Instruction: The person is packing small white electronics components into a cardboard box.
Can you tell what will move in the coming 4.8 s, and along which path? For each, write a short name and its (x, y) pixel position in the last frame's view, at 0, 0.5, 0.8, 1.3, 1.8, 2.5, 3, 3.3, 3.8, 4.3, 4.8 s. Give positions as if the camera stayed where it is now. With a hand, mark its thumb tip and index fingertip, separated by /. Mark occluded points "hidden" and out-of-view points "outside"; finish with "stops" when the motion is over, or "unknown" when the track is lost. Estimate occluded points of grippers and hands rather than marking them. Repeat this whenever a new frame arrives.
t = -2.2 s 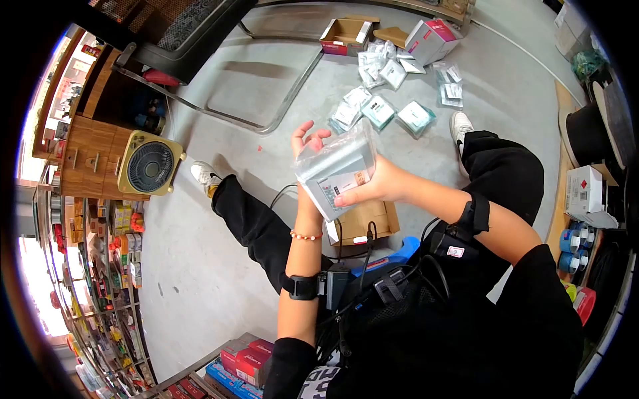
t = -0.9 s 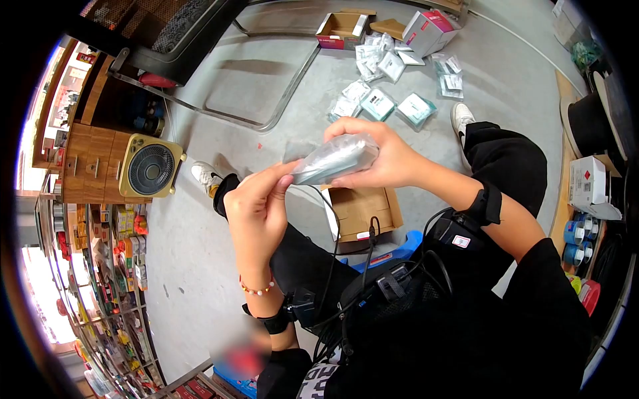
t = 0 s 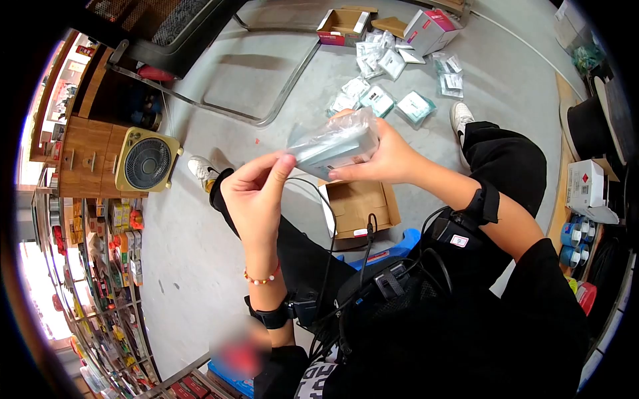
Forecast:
bagged white components with teal label: (333, 147) (330, 152) (331, 181) (335, 191) (332, 194) (334, 189) (333, 198) (335, 195) (334, 190) (338, 168) (345, 151)
left hand: (291, 158)/(287, 153) (293, 148)/(290, 139) (331, 159)/(310, 148) (326, 150)/(318, 162) (323, 146)/(326, 166) (323, 149)/(317, 155) (322, 146)/(327, 160) (325, 143)/(331, 154) (328, 143)/(335, 144) (316, 156)/(328, 129) (330, 190)/(323, 126)
right hand: (335, 175)/(329, 131) (335, 182)/(328, 135) (337, 208)/(327, 175) (342, 218)/(329, 185) (341, 221)/(329, 189) (341, 214)/(330, 181) (343, 224)/(330, 192) (342, 218)/(332, 187) (340, 214)/(332, 186) (335, 179)/(324, 159) (342, 153)/(328, 141)

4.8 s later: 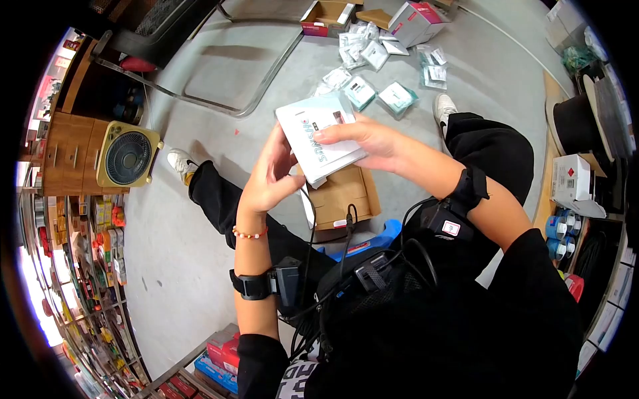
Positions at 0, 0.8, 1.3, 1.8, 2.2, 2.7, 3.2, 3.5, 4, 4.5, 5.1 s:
bagged white components with teal label: (321, 135) (320, 142) (304, 159) (284, 179) (274, 174) (346, 191) (357, 174) (360, 189) (345, 181) (342, 181) (335, 182)
open brown cardboard box: (342, 195) (342, 195) (342, 195) (342, 195) (342, 195) (334, 181) (347, 181) (352, 178) (358, 176) stops
left hand: (305, 176)/(299, 111) (348, 178)/(300, 103) (322, 190)/(285, 145) (305, 214)/(261, 175) (290, 201)/(257, 166) (316, 205)/(297, 186) (324, 208)/(325, 202) (332, 217)/(332, 211) (337, 215)/(337, 211) (331, 213)/(331, 207) (272, 192)/(269, 179)
right hand: (317, 136)/(304, 125) (315, 142)/(302, 137) (284, 186)/(290, 127) (274, 185)/(265, 149) (267, 170)/(265, 150) (340, 182)/(339, 175) (352, 168)/(357, 160) (354, 180)/(367, 173) (348, 177)/(352, 174) (340, 182)/(353, 176) (345, 191)/(362, 188)

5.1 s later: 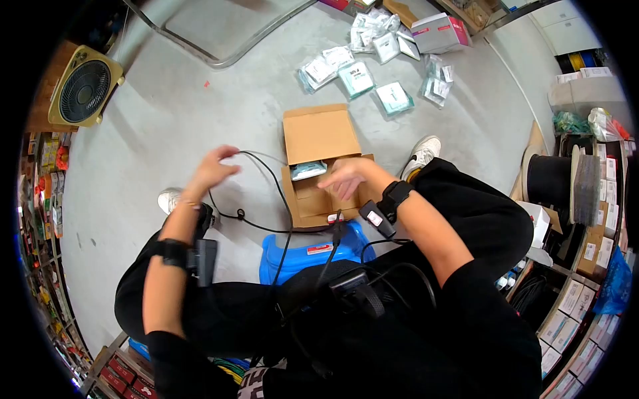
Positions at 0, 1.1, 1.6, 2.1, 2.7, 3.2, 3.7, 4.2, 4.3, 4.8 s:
bagged white components with teal label: (355, 79) (355, 79) (355, 79) (358, 70) (301, 18) (316, 100) (313, 133) (292, 139) (293, 142) (314, 134)
left hand: (237, 169)/(236, 151) (128, 123)/(124, 101) (156, 123)/(153, 109) (181, 110)/(180, 99) (200, 95)/(195, 60) (286, 203)/(292, 142) (291, 158)/(281, 151) (261, 131)/(262, 132) (264, 133)/(263, 133) (214, 80)/(251, 71)
right hand: (321, 185)/(335, 184) (357, 90)/(355, 96) (354, 91)/(350, 94) (368, 78)/(363, 79) outside/(364, 6) (394, 103)/(387, 103) (378, 102)/(378, 104) (325, 121)/(309, 99) (325, 119)/(314, 96) (349, 97)/(352, 94)

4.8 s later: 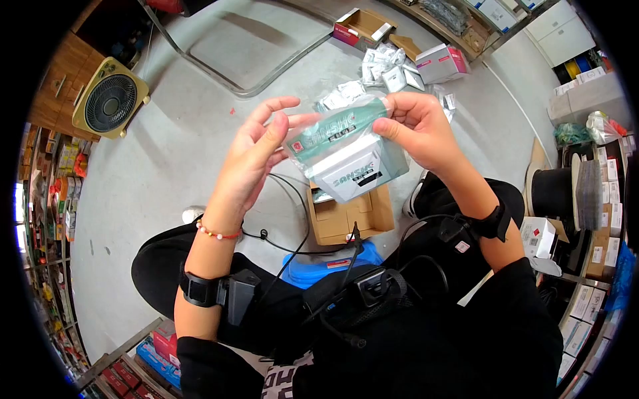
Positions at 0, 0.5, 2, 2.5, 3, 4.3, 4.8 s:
bagged white components with teal label: (346, 152) (342, 154) (307, 133) (314, 137) (320, 140) (322, 144) (327, 145)
left hand: (283, 107)/(301, 104) (316, 130)/(326, 139) (264, 117)/(285, 122) (275, 118)/(300, 125) (280, 121)/(303, 127) (295, 113)/(291, 117) (279, 105)/(273, 107)
right hand: (372, 125)/(373, 123) (370, 123)/(370, 126) (355, 146)/(356, 127) (357, 152)/(353, 110) (360, 147)/(355, 128) (347, 144)/(347, 123) (342, 159)/(335, 128)

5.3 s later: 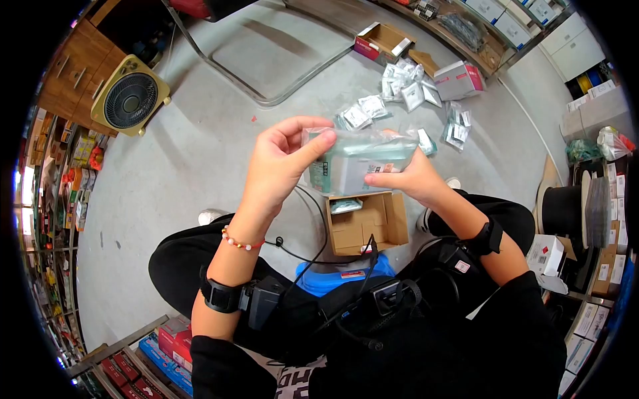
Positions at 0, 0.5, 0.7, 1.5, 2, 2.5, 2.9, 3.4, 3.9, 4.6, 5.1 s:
bagged white components with teal label: (357, 162) (357, 162) (358, 163) (362, 159) (369, 164) (372, 168) (371, 170) (366, 184) (376, 176) stops
left hand: (335, 138)/(330, 130) (318, 133)/(312, 124) (314, 126)/(314, 114) (314, 111)/(304, 133) (326, 114)/(317, 136) (341, 124)/(350, 142) (354, 140)/(358, 122) (362, 143)/(366, 136) (336, 165)/(338, 153) (344, 160)/(331, 148) (331, 161)/(326, 147)
right hand: (366, 180)/(368, 148) (365, 181)/(366, 148) (366, 177)/(368, 146) (364, 179)/(362, 148) (362, 182)/(363, 147) (362, 178)/(359, 149) (366, 183)/(357, 147) (358, 211)/(354, 165) (367, 200)/(368, 163) stops

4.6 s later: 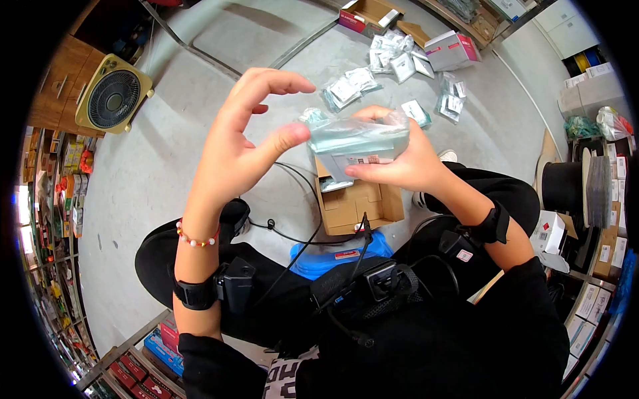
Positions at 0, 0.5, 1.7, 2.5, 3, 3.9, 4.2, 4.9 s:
bagged white components with teal label: (358, 145) (357, 144) (353, 147) (352, 154) (352, 161) (347, 197) stops
left hand: (313, 131)/(300, 120) (301, 134)/(294, 119) (284, 141)/(285, 135) (304, 145)/(297, 139) (332, 147)/(299, 128) (358, 153)/(338, 162) (350, 147)/(343, 158) (351, 144)/(347, 161)
right hand: (351, 175)/(350, 133) (349, 173)/(349, 132) (347, 175)/(345, 135) (349, 181)/(345, 141) (341, 173)/(340, 145) (338, 213)/(330, 188) (340, 215)/(329, 190) (344, 218)/(333, 190)

